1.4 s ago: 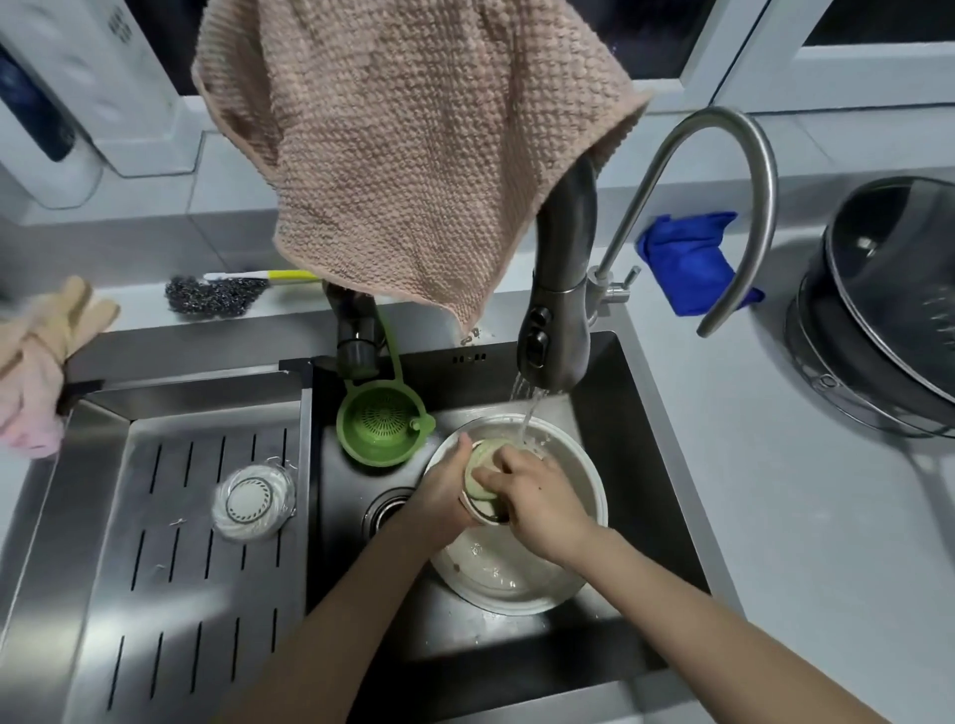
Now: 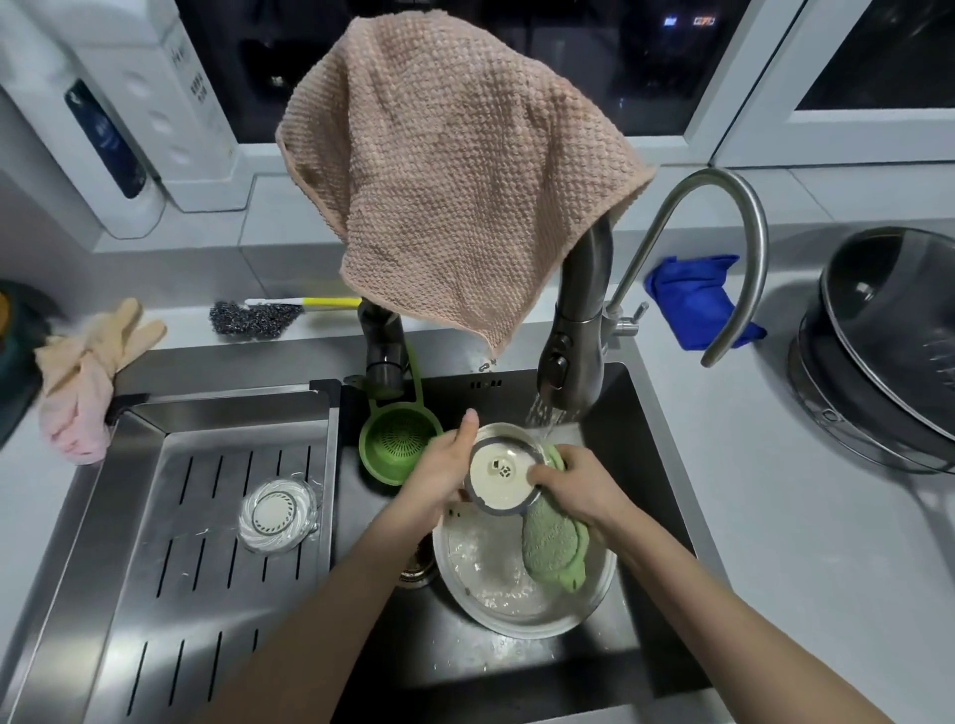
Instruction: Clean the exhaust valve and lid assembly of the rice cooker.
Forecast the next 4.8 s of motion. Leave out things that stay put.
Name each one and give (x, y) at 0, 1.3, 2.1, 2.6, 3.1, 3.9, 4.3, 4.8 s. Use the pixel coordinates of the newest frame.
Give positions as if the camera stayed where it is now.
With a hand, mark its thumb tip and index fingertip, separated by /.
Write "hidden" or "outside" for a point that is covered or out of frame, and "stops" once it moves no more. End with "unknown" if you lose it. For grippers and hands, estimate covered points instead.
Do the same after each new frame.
round cream valve lid with grey seal: (503, 470) (505, 496) (502, 496) (504, 507) (507, 518) (511, 511) (517, 504) (516, 502)
green dish sponge: (554, 534) (579, 569) (638, 535) (593, 567) (585, 560) (595, 552) (597, 545) (599, 538)
left hand: (472, 407)/(489, 448) (473, 469)/(482, 478) (485, 476)/(484, 475) (470, 498)/(488, 485) (505, 465)/(471, 497) (491, 464)/(489, 482) (466, 492)/(490, 495) (500, 466)/(494, 482)
right hand: (534, 477)/(527, 473) (538, 481)/(552, 514) (518, 473)/(538, 490) (514, 472)/(525, 482) (501, 490)/(512, 494) (513, 471)/(551, 499) (520, 459)/(531, 473) (509, 459)/(560, 486)

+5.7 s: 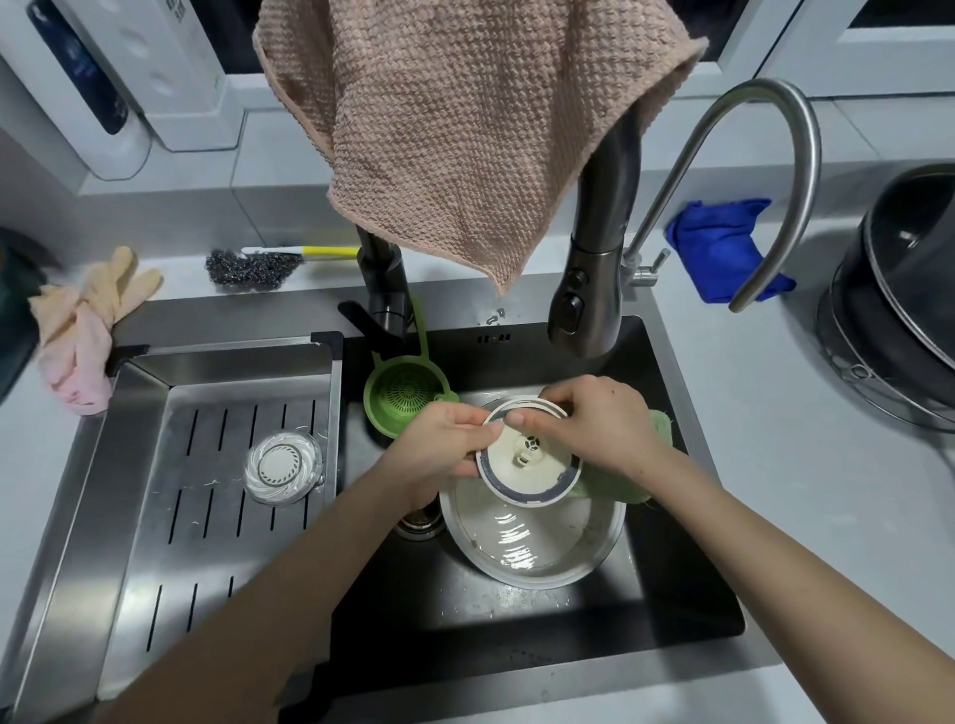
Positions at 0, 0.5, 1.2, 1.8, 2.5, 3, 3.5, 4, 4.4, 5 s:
round cream valve lid with grey seal: (530, 451) (524, 453) (512, 450) (516, 422) (515, 443) (507, 428) (516, 417) (512, 427) (512, 438) (516, 441)
green dish sponge: (615, 481) (661, 427) (576, 441) (569, 467) (603, 456) (544, 482) (552, 475) (559, 483) (569, 472) (525, 537)
left hand: (501, 429)/(513, 431) (488, 429)/(506, 436) (495, 448)/(514, 442) (508, 443)/(519, 425) (489, 444)/(499, 428) (492, 438)/(502, 423) (511, 431)/(522, 417) (501, 427)/(511, 415) (499, 434)/(510, 424) (495, 472)/(505, 472)
right hand: (503, 409)/(537, 428) (509, 414)/(520, 404) (552, 451)/(537, 437) (530, 432)/(544, 413) (581, 419)/(582, 408) (520, 445)/(519, 430) (517, 431)/(520, 418) (537, 429)/(539, 416) (544, 423)/(547, 413) (560, 417)/(557, 456)

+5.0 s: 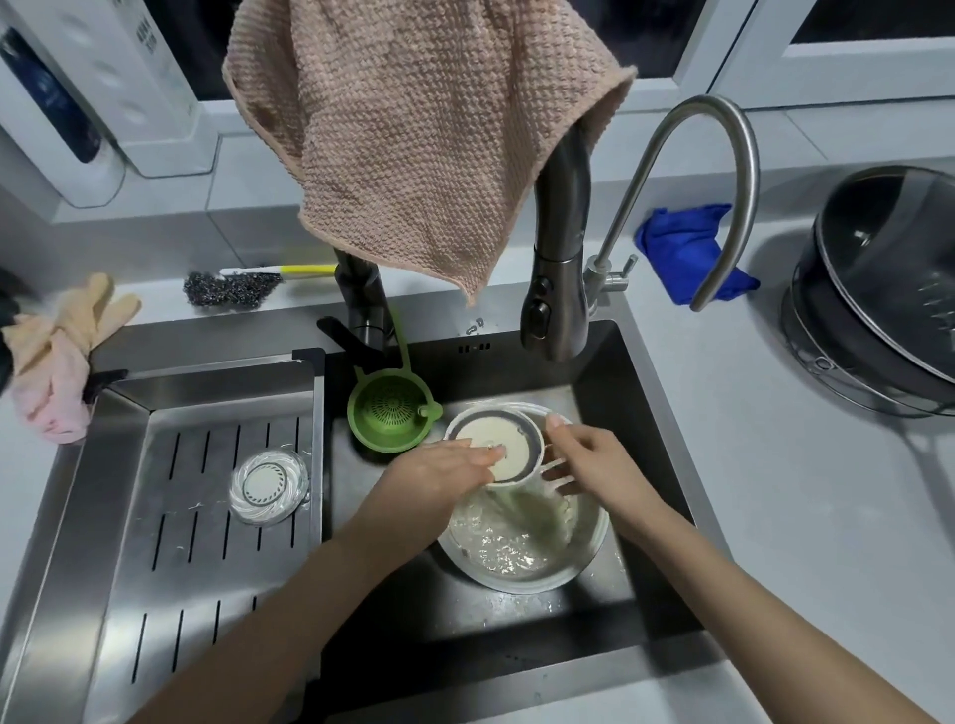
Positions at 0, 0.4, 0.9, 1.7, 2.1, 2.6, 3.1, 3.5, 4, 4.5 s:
round cream valve lid with grey seal: (498, 446) (506, 452) (498, 470) (501, 468) (514, 419) (503, 428) (509, 412) (512, 412) (515, 411) (507, 409)
left hand: (478, 478)/(489, 477) (469, 434)/(460, 404) (488, 422)/(486, 446) (486, 411)/(499, 424) (496, 449)/(498, 427) (465, 450)/(487, 415) (482, 433)/(495, 421) (486, 431)/(498, 417) (487, 434)/(501, 421) (486, 461)/(513, 422)
right hand: (539, 421)/(539, 459) (530, 440)/(525, 426) (514, 432)/(506, 426) (507, 419)/(500, 419) (540, 379)/(537, 386) (532, 409)/(523, 375) (494, 449)/(495, 459) (492, 453)/(497, 458) (502, 449)/(499, 455) (504, 443)/(506, 443)

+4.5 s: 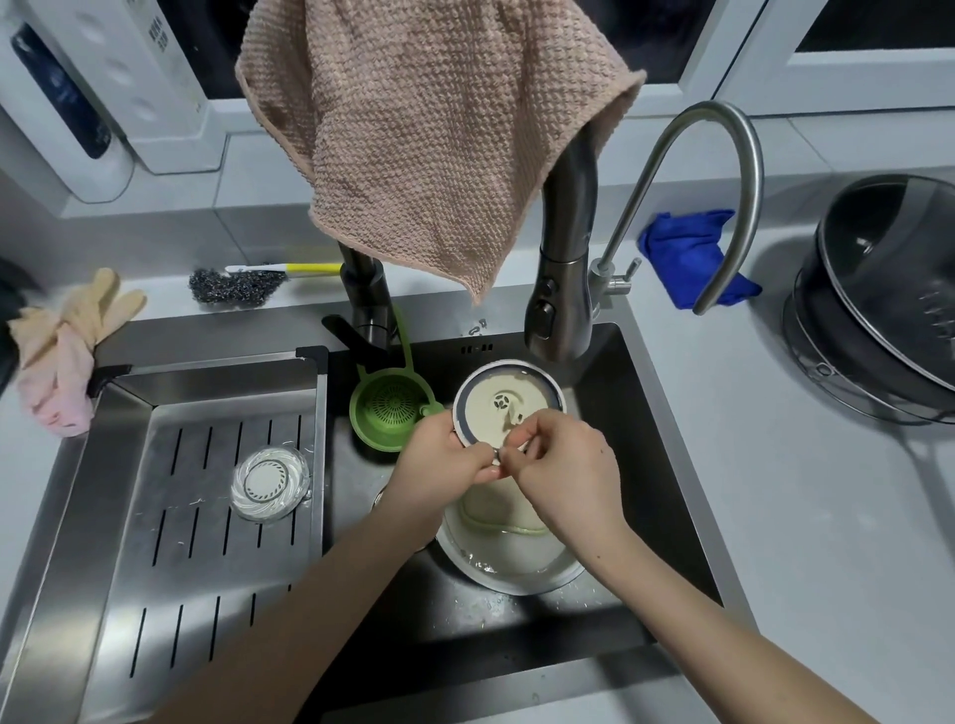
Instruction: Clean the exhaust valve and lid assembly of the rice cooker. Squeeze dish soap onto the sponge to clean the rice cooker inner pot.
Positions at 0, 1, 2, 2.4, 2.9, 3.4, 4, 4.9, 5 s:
round cream valve lid with grey seal: (509, 409) (343, 484) (226, 577) stops
green dish sponge: (498, 508) (498, 508) (498, 508) (468, 484) (487, 481) (472, 467) hidden hidden hidden
white dish soap pump bottle: (140, 70) (140, 70) (140, 70) (140, 70) (140, 70) (140, 70) (140, 70) (126, 81) (129, 124)
left hand: (487, 460)/(515, 422) (311, 514)/(300, 458) (173, 542)/(171, 548) (359, 450)/(379, 438) (431, 477)/(430, 459) (358, 398)/(346, 423) (35, 135)/(21, 130) (120, 149)/(21, 66) (132, 192)/(2, 93)
right hand: (506, 442)/(508, 442) (363, 540)/(359, 455) (243, 555)/(241, 548) (489, 501)/(485, 479) (512, 496)/(495, 464) (470, 506)/(437, 481) (107, 120)/(159, 92) (1, 36)/outside outside/(87, 12)

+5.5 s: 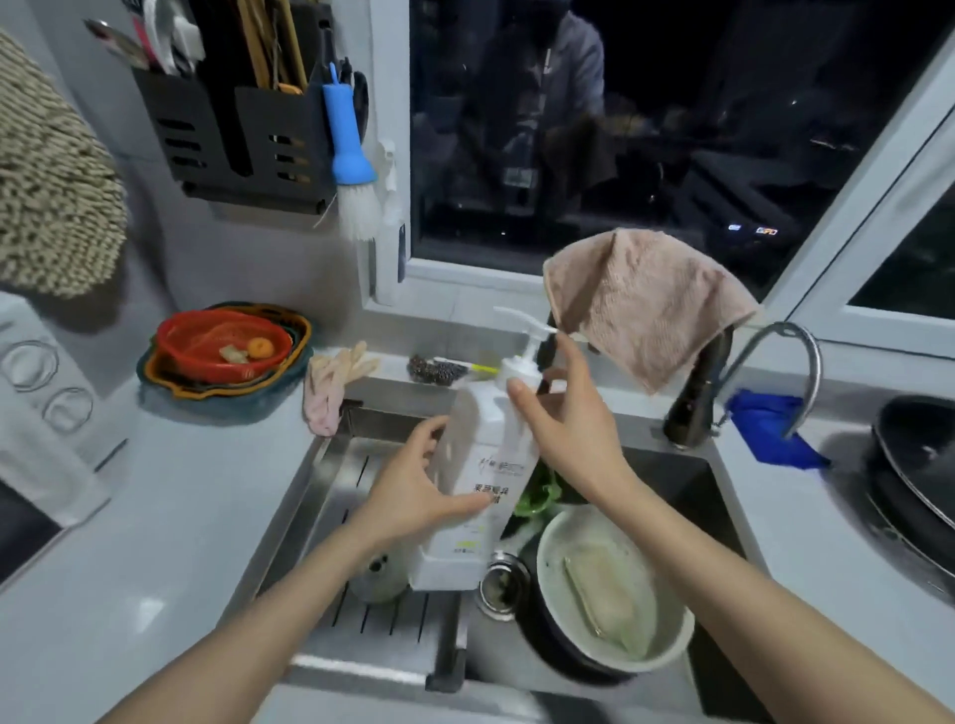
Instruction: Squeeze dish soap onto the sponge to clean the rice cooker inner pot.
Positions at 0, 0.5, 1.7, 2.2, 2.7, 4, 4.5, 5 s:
white dish soap pump bottle: (477, 478) (694, 660) (728, 700) (658, 639) (466, 458) (441, 240) (435, 257) (435, 257)
left hand: (498, 500)/(462, 417) (742, 714)/(674, 593) (767, 692)/(713, 628) (709, 665)/(662, 579) (512, 470)/(448, 424) (465, 245)/(411, 232) (472, 390)/(474, 393) (561, 544)/(542, 541)
right hand: (506, 377)/(552, 328) (697, 558)/(750, 477) (714, 541)/(731, 500) (699, 519)/(724, 461) (559, 460)/(569, 411) (474, 333)/(485, 312) (520, 491)/(522, 477) (576, 612)/(589, 559)

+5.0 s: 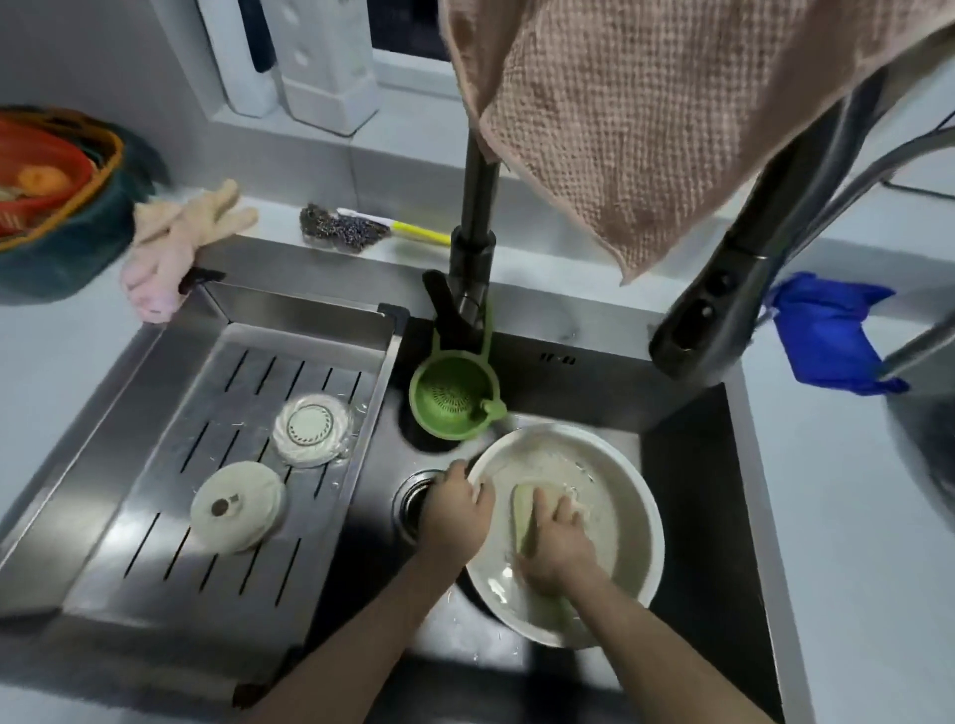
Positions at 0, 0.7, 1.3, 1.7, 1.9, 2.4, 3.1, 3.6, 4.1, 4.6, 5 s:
green dish sponge: (534, 512) (534, 488) (540, 514) (504, 494) (581, 498) (539, 607) (500, 506) (502, 494) (523, 551) (486, 512) (496, 495)
left hand: (490, 479)/(471, 470) (483, 473)/(488, 472) (467, 499)/(485, 467) (484, 470)/(484, 480) (479, 474)/(484, 479) (469, 497)/(481, 479) (481, 503)/(489, 481) (478, 507)/(477, 480) (510, 462)/(505, 453) (480, 498)/(484, 476) (493, 529)/(488, 486)
right hand: (512, 547)/(540, 484) (533, 525)/(521, 484) (548, 557)/(524, 505) (525, 537)/(493, 502) (569, 541)/(561, 517) (535, 606)/(535, 615) (493, 542)/(480, 538) (492, 519)/(479, 525) (529, 586)/(513, 555) (495, 531)/(470, 518) (508, 499)/(503, 480)

